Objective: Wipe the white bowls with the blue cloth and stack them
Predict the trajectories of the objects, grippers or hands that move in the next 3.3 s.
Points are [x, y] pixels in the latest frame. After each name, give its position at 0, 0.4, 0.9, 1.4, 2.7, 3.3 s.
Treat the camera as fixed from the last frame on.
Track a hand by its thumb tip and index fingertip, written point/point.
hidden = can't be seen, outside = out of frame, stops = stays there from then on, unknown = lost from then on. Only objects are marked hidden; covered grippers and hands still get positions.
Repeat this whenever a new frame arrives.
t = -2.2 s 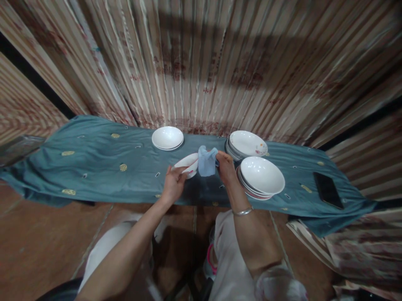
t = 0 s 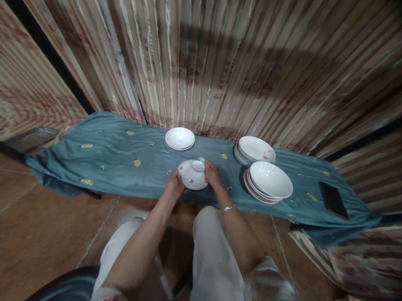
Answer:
light blue cloth: [202, 161] [207, 168] [198, 180] [189, 177] [178, 165] [190, 158]
right hand: [206, 162]/[199, 163] [206, 174]/[207, 165] [198, 190]/[201, 175] [190, 190]/[182, 179] [181, 164]/[184, 165] [192, 157]/[192, 161]

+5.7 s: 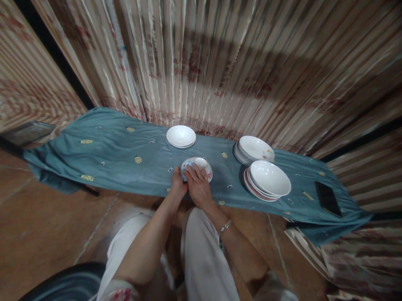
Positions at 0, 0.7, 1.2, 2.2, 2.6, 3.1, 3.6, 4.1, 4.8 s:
light blue cloth: [188, 171] [187, 158] [199, 155] [206, 175] [203, 168] [194, 164] [203, 171] [201, 169] [183, 161]
right hand: [189, 180]/[182, 171] [191, 159]/[189, 160] [202, 155]/[200, 160] [209, 178]/[205, 170] [207, 173]/[202, 166] [196, 166]/[193, 161] [201, 169]/[201, 168] [195, 179]/[188, 170] [186, 159]/[186, 162]

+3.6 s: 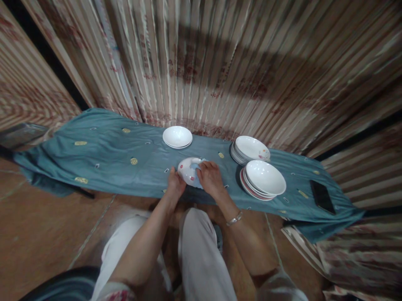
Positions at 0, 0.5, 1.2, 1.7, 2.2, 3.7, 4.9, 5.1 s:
light blue cloth: [199, 171] [197, 170] [179, 161] [198, 156] [202, 177] [208, 187] [287, 193] [284, 195]
white bowl with red rim and red spots: [192, 171] [190, 168] [193, 173] [193, 171] [193, 170] [203, 167] [270, 170] [268, 171]
right hand: [197, 169]/[197, 169] [191, 180]/[185, 171] [182, 160]/[183, 163] [202, 156]/[198, 162] [204, 180]/[205, 169] [215, 177]/[211, 180] [290, 180]/[284, 172] [285, 182]/[281, 174]

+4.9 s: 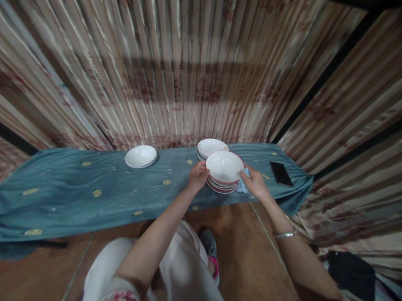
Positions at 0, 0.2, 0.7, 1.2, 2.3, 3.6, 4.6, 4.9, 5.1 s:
light blue cloth: [243, 183] [243, 185] [244, 184] [251, 177] [162, 173] [152, 163] [163, 177] [158, 186] [154, 186]
white bowl with red flower print: [141, 156] [141, 156] [141, 156] [141, 156] [141, 156] [137, 155] [157, 180] [160, 179] [162, 179]
left hand: [208, 171]/[208, 166] [207, 172]/[209, 167] [207, 173]/[209, 169] [207, 172]/[210, 169] [136, 169]/[121, 166] unknown
right hand: [240, 171]/[238, 165] [240, 173]/[238, 167] [240, 174]/[239, 173] [247, 167]/[245, 166] [163, 166]/[160, 162] [150, 158]/[152, 153] [158, 184]/[161, 172] [162, 187]/[154, 185] [158, 190]/[148, 184]

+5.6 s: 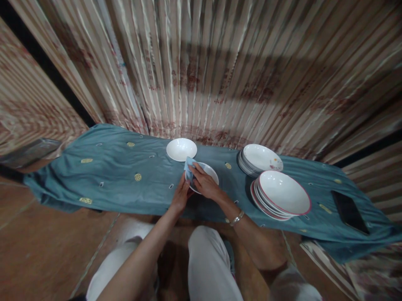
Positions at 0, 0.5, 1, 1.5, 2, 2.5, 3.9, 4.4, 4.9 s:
light blue cloth: [189, 168] [204, 173] [201, 187] [192, 176] [199, 174] [206, 181] [199, 168] [206, 177] [196, 183]
right hand: [195, 180]/[187, 165] [207, 181]/[201, 178] [202, 192]/[199, 197] [194, 184]/[187, 176] [202, 181]/[198, 172] [208, 188]/[206, 188] [201, 177]/[198, 166] [206, 182]/[204, 181] [198, 187]/[192, 187]

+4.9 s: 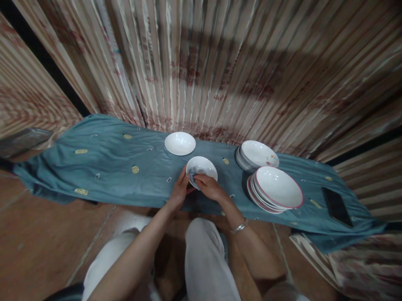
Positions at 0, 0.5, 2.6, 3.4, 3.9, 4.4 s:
light blue cloth: [194, 176] [195, 174] [221, 181] [194, 165] [196, 160] [203, 169]
white bowl with red flower print: [202, 172] [201, 172] [202, 179] [196, 181] stops
left hand: [190, 173]/[189, 165] [190, 173]/[188, 164] [191, 174]/[194, 173] [186, 172]/[190, 172] stops
right hand: [196, 180]/[189, 180] [199, 176]/[194, 171] [217, 171]/[215, 173] [191, 182]/[188, 170] [194, 170]/[189, 162] [207, 167]/[203, 162]

